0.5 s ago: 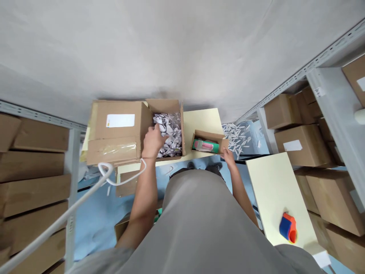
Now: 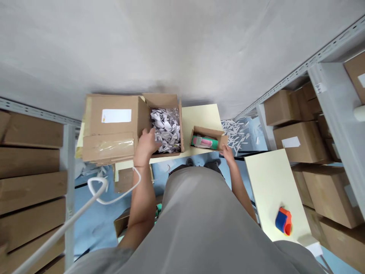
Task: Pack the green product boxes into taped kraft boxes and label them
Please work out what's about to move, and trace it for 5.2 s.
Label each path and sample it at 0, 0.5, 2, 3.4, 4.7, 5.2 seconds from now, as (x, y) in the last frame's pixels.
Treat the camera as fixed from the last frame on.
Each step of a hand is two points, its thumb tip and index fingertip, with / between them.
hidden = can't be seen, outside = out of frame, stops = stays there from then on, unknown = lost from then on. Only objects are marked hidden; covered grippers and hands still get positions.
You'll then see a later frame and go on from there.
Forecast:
small kraft box with white label: (208, 139) (209, 140) (279, 192) (279, 192) (293, 193) (288, 193)
green product box: (205, 142) (205, 142) (271, 191) hidden hidden hidden
orange and blue tape dispenser: (283, 221) (283, 221) (283, 221) (287, 218) (297, 200) (296, 200)
crumpled white paper wad: (197, 141) hidden (265, 182) hidden hidden hidden
crumpled white paper wad: hidden (203, 137) (278, 192) hidden hidden hidden
left hand: (161, 143)/(157, 128) (205, 134)/(204, 127) (268, 183)/(271, 175) (274, 181)/(275, 181) (302, 188)/(287, 189) (295, 187)/(285, 188)
right hand: (222, 143)/(219, 145) (220, 142)/(218, 144) (294, 208)/(281, 206) (288, 213)/(288, 212) (307, 208)/(297, 205) (304, 206)/(297, 205)

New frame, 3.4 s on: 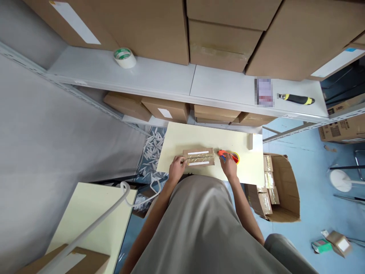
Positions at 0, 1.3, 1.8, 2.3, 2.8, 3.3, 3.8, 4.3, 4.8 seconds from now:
orange and blue tape dispenser: (228, 156) (202, 156) (201, 157) (204, 156) (202, 155) (201, 155) (227, 154) (232, 155) (229, 151)
left hand: (185, 161)/(186, 159) (184, 152)/(190, 158) (188, 152)/(191, 157) (178, 156)/(180, 158) (183, 155)/(184, 160) (186, 157)/(184, 158) stops
right hand: (220, 158)/(222, 155) (202, 161)/(205, 159) (200, 161)/(205, 159) (199, 161)/(209, 159) (196, 160)/(208, 157) (196, 161)/(207, 158) (222, 159)/(235, 159) (226, 161)/(235, 157) (223, 155)/(227, 154)

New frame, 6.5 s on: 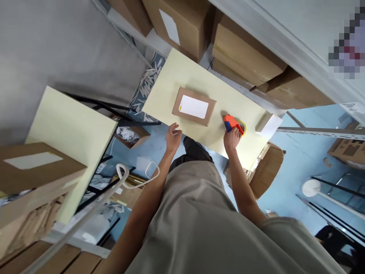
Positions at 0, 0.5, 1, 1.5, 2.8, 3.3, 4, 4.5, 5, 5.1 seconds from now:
small kraft box with white label: (194, 107) (194, 107) (194, 107) (194, 107) (194, 107) (194, 107) (194, 107) (194, 107) (191, 100) (190, 98)
orange and blue tape dispenser: (234, 125) (220, 139) (217, 148) (220, 152) (225, 156) (223, 155) (226, 130) (226, 129) (221, 132) (215, 132)
left hand: (181, 130)/(177, 123) (214, 150)/(213, 148) (207, 143)/(207, 139) (212, 146)/(211, 145) (221, 156)/(218, 150) (214, 150)/(214, 150) (190, 123)/(190, 124) (190, 117)/(190, 116) (192, 106)/(179, 103) (193, 103)/(177, 97)
right hand: (228, 130)/(232, 127) (217, 145)/(214, 142) (218, 156)/(219, 149) (222, 160)/(225, 155) (226, 164)/(226, 154) (224, 161)/(228, 154) (224, 136)/(230, 130) (222, 135)/(227, 133) (216, 137)/(220, 134) (210, 138)/(214, 134)

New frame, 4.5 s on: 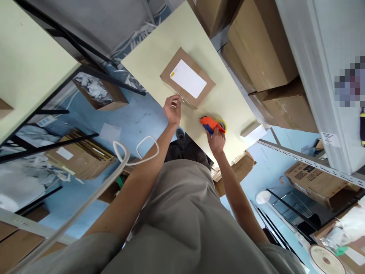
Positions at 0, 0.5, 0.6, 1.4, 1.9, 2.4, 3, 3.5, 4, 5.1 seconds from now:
small kraft box with white label: (188, 78) (186, 76) (186, 73) (188, 77) (190, 79) (187, 81) (183, 83) (178, 82) stops
orange and blue tape dispenser: (213, 125) (207, 125) (200, 124) (222, 136) (221, 102) (193, 108) (194, 123) (212, 111) (194, 113) (215, 104)
left hand: (180, 97)/(179, 96) (186, 85)/(171, 75) (188, 82)/(172, 68) unknown
right hand: (207, 130)/(213, 129) (200, 130)/(205, 128) (194, 129)/(199, 126) (214, 136)/(217, 137) (215, 107)/(219, 103) (195, 115)/(190, 109) (198, 129)/(193, 125) (207, 114)/(210, 111) (195, 118)/(190, 115) (212, 107)/(215, 111)

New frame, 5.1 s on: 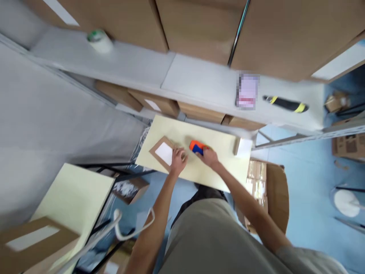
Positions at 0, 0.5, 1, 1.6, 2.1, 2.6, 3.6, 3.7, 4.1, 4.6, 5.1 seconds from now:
small kraft box with white label: (167, 154) (160, 158) (160, 158) (166, 150) (170, 153) (192, 170) (203, 166) (204, 167) (205, 159) stops
orange and blue tape dispenser: (197, 148) (202, 135) (204, 77) (209, 83) stops
left hand: (187, 155)/(188, 153) (193, 140)/(199, 137) (209, 133)/(205, 115) (177, 160)/(169, 153) (171, 145)/(161, 138) (183, 154)/(180, 158) (196, 165)/(196, 163) (196, 171)/(193, 165) (194, 171)/(192, 161) unknown
right hand: (196, 151)/(200, 152) (201, 140)/(201, 138) (204, 86)/(207, 80) (181, 157)/(183, 152) (181, 156)/(190, 152) (205, 164)/(202, 168) (213, 165)/(212, 163) (213, 169)/(213, 162) (215, 171)/(220, 156) (237, 154)/(238, 145) (240, 154)/(240, 147)

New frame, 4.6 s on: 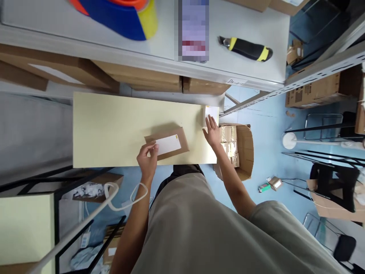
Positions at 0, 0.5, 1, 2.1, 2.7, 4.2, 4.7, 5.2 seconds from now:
white label with yellow corner mark: (212, 115) (212, 115) (210, 115) (212, 116) (211, 130) (184, 158) (174, 165) (176, 164)
right hand: (203, 128)/(204, 118) (207, 127)/(206, 119) (206, 119)/(209, 110) (213, 120)/(210, 121) (209, 142)/(206, 145) (186, 144)/(195, 151) (176, 148)/(182, 152) (178, 147)/(183, 151)

